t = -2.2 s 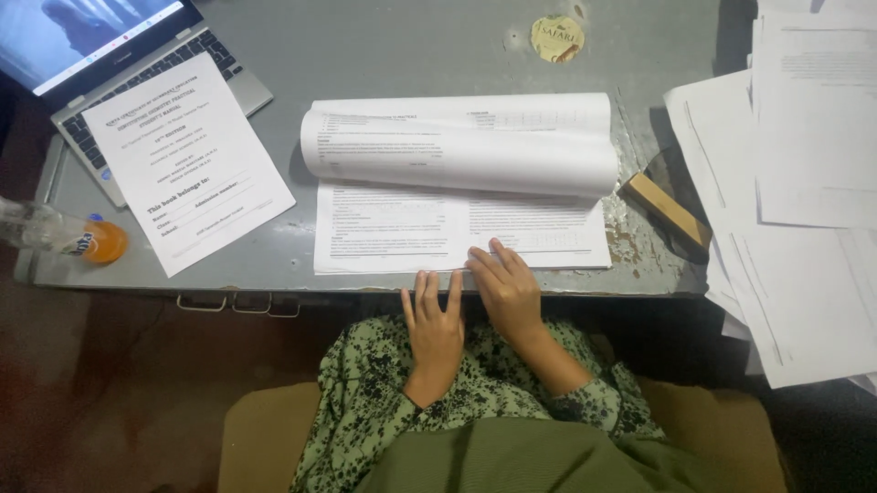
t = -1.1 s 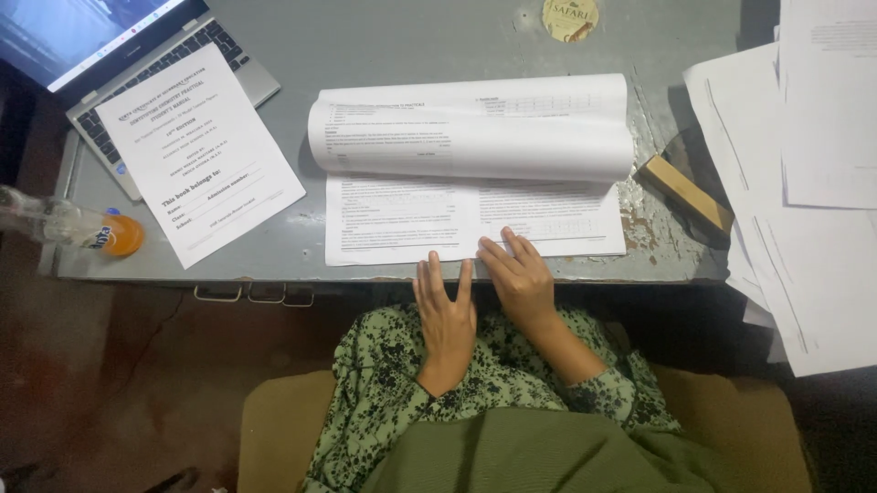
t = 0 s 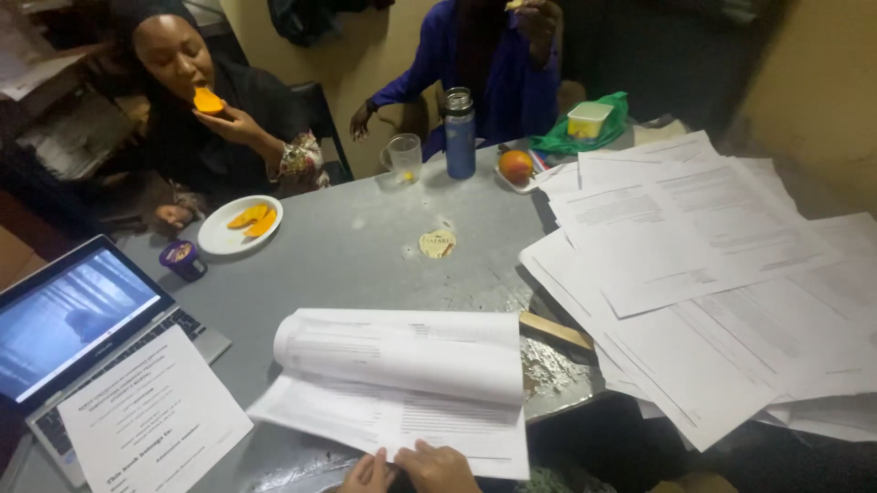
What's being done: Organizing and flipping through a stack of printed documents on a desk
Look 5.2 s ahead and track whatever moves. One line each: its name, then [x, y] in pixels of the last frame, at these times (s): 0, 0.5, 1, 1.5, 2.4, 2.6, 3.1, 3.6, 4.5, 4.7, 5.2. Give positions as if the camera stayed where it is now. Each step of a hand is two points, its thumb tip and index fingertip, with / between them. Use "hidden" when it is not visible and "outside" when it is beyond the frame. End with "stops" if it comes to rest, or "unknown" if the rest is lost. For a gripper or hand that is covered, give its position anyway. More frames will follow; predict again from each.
folded stack of printed white sheets: [404, 388] [412, 377] [402, 375] [387, 372] [381, 367] [375, 365] [386, 371] [394, 375] [403, 383] stops
left hand: [383, 450]/[377, 451] [336, 408]/[331, 419] [325, 405]/[320, 402] [317, 405]/[312, 400] [324, 404]/[320, 397] [319, 403]/[314, 399] [318, 401]/[314, 400] [328, 404]/[317, 400] stops
right hand: [394, 463]/[403, 466] [398, 441]/[388, 403] [377, 462]/[364, 411] [371, 461]/[355, 412] [373, 458]/[355, 411] [367, 457]/[350, 409] [360, 465]/[347, 413] [363, 462]/[353, 405] [397, 391]/[407, 351] [417, 376]/[431, 341] [427, 380]/[431, 346]

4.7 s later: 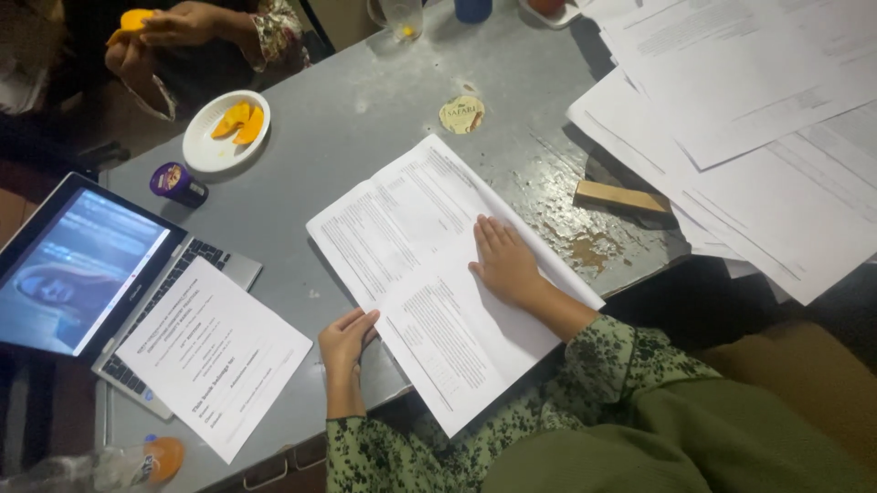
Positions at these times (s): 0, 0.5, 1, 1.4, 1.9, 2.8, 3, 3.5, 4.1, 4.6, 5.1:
folded stack of printed white sheets: [449, 277] [453, 277] [442, 274] [430, 269] [416, 242] [397, 216] [401, 215] [397, 218] [397, 214] [403, 217] [401, 220]
left hand: [379, 312]/[361, 310] [380, 310]/[365, 309] [372, 312]/[361, 309] [358, 309]/[347, 306] [351, 291]/[340, 288] [340, 249]/[331, 254] [339, 247]/[337, 252] [336, 252]/[335, 255] [327, 252]/[332, 256] [336, 258]/[331, 256] [337, 260]/[332, 257]
right hand: [467, 266]/[476, 227] [478, 267]/[477, 232] [470, 277]/[470, 242] [449, 272]/[445, 238] [434, 255]/[427, 222] [420, 222]/[424, 197] [418, 223]/[430, 200] [437, 232]/[423, 202] [432, 233]/[421, 203] stops

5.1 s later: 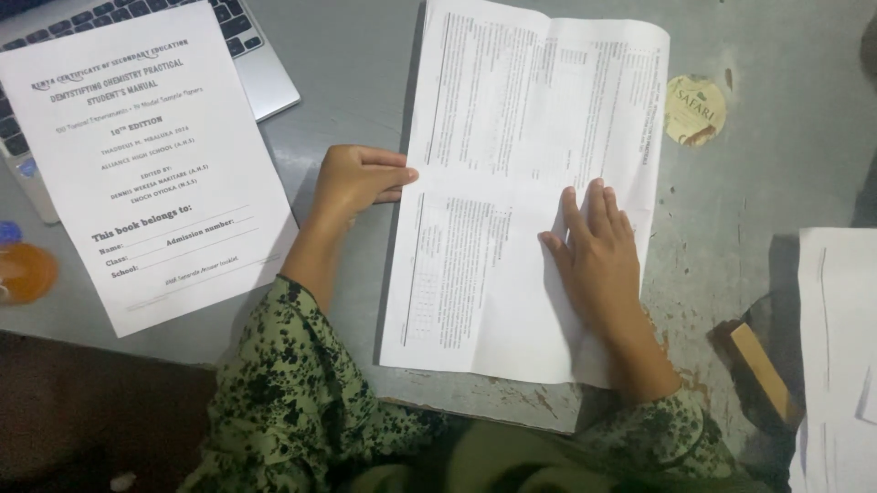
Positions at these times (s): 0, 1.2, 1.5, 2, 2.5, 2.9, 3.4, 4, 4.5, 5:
folded stack of printed white sheets: [528, 192] [531, 207] [550, 200] [532, 203] [526, 208] [521, 211] [514, 200] [511, 227] [511, 246] [504, 260]
small wooden block: [762, 371] [762, 371] [762, 371] [762, 371] [762, 371] [762, 371] [762, 371] [762, 371] [762, 371] [742, 376]
left hand: [412, 177]/[404, 158] [422, 180]/[405, 154] [503, 218]/[526, 201] [517, 246]/[518, 199] [516, 247]/[518, 204] [542, 263]/[516, 210] [561, 254]/[510, 210] [567, 262]/[510, 213] [567, 274]/[510, 222] [555, 306]/[502, 246]
right hand: [544, 232]/[565, 191] [539, 233]/[568, 197] [535, 232]/[568, 198] [531, 231]/[530, 196] [514, 230]/[530, 197] [579, 244]/[607, 216] [591, 241]/[617, 220] [584, 338]/[604, 315] [565, 450]/[571, 431] [719, 375]/[731, 352]

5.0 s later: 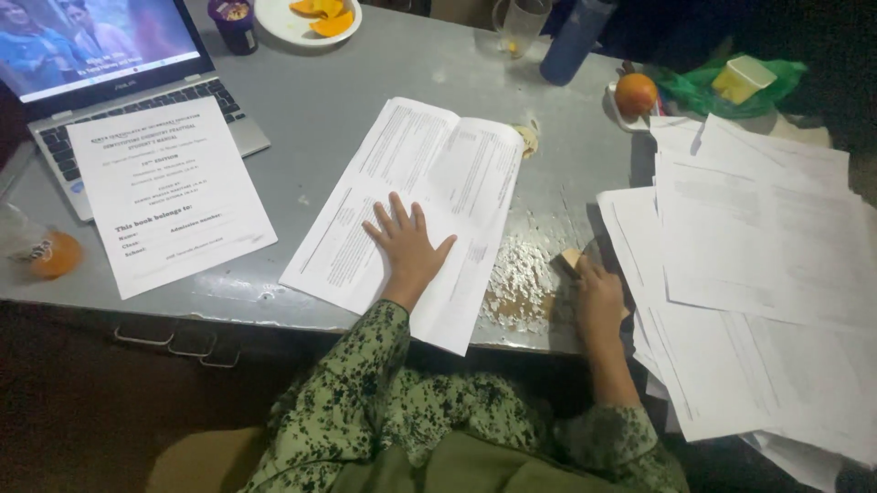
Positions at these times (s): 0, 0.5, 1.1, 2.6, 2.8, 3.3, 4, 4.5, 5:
folded stack of printed white sheets: [415, 216] [420, 211] [422, 207] [423, 221] [422, 217] [419, 214] [411, 204] [414, 221] [411, 237]
small wooden block: [595, 283] [489, 249] [529, 168] [525, 251] [519, 232] [514, 144] [518, 267] [590, 310] [596, 297]
left hand: [453, 241]/[414, 210] [440, 232]/[415, 204] [446, 231]/[414, 199] [499, 265]/[499, 252] [499, 262]/[499, 249] [495, 262]/[500, 246] [489, 238]/[491, 215] [500, 254]/[494, 226] [454, 246]/[424, 219]
right hand: [575, 279]/[574, 258] [479, 241]/[466, 220] [516, 154]/[509, 138] [513, 243]/[503, 226] [507, 223]/[495, 209] [502, 135]/[500, 136] [510, 267]/[495, 255] [575, 317]/[574, 291] [473, 270]/[476, 242]

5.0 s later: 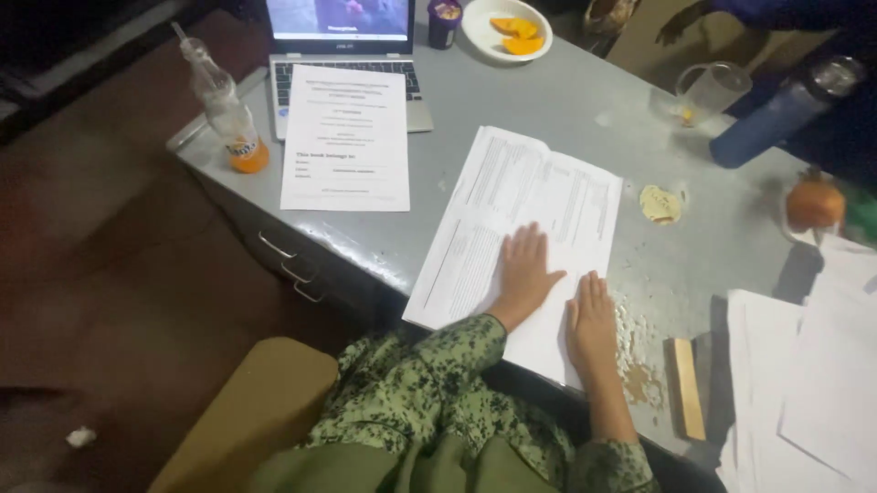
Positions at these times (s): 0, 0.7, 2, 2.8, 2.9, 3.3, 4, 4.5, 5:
folded stack of printed white sheets: [523, 246] [523, 243] [514, 335] [676, 295] [747, 289] [608, 255] [564, 277] [559, 259] [553, 257]
left hand: [561, 271]/[543, 235] [511, 254]/[489, 215] [568, 271]/[568, 266] [610, 211]/[630, 206] [616, 200]/[634, 192] [470, 233]/[466, 224] [462, 249]/[473, 237] [456, 247]/[466, 233] [448, 256]/[453, 240]
right hand: [571, 301]/[583, 276] [569, 299]/[584, 274] [566, 320]/[574, 289] [866, 353]/[869, 360] [872, 393]/[856, 395] [525, 326]/[513, 301] [513, 345]/[502, 330] [514, 332]/[502, 319] [517, 335]/[503, 319]

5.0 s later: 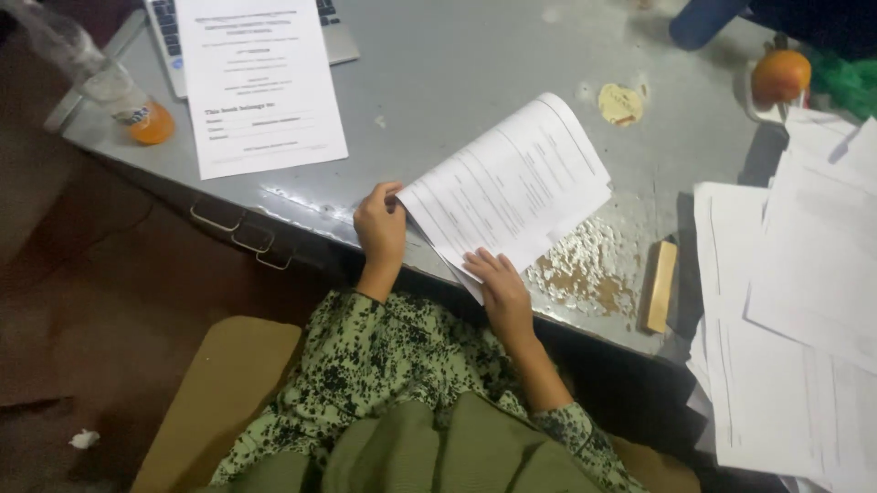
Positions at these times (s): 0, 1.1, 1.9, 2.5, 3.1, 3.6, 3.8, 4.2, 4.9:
left hand: [396, 206]/[397, 188] [465, 289]/[465, 273] [473, 290]/[466, 269] [475, 287]/[462, 263] [473, 290]/[461, 266] [473, 292]/[461, 265] [471, 291]/[459, 266] [471, 291]/[458, 266] [477, 199]/[453, 154]
right hand: [478, 277]/[461, 264] [486, 266]/[476, 257] [483, 271]/[470, 262] [486, 281]/[476, 268] [481, 290]/[473, 271] [477, 293]/[472, 274] [479, 293]/[473, 273] [474, 294]/[473, 272] [468, 298]/[474, 277]

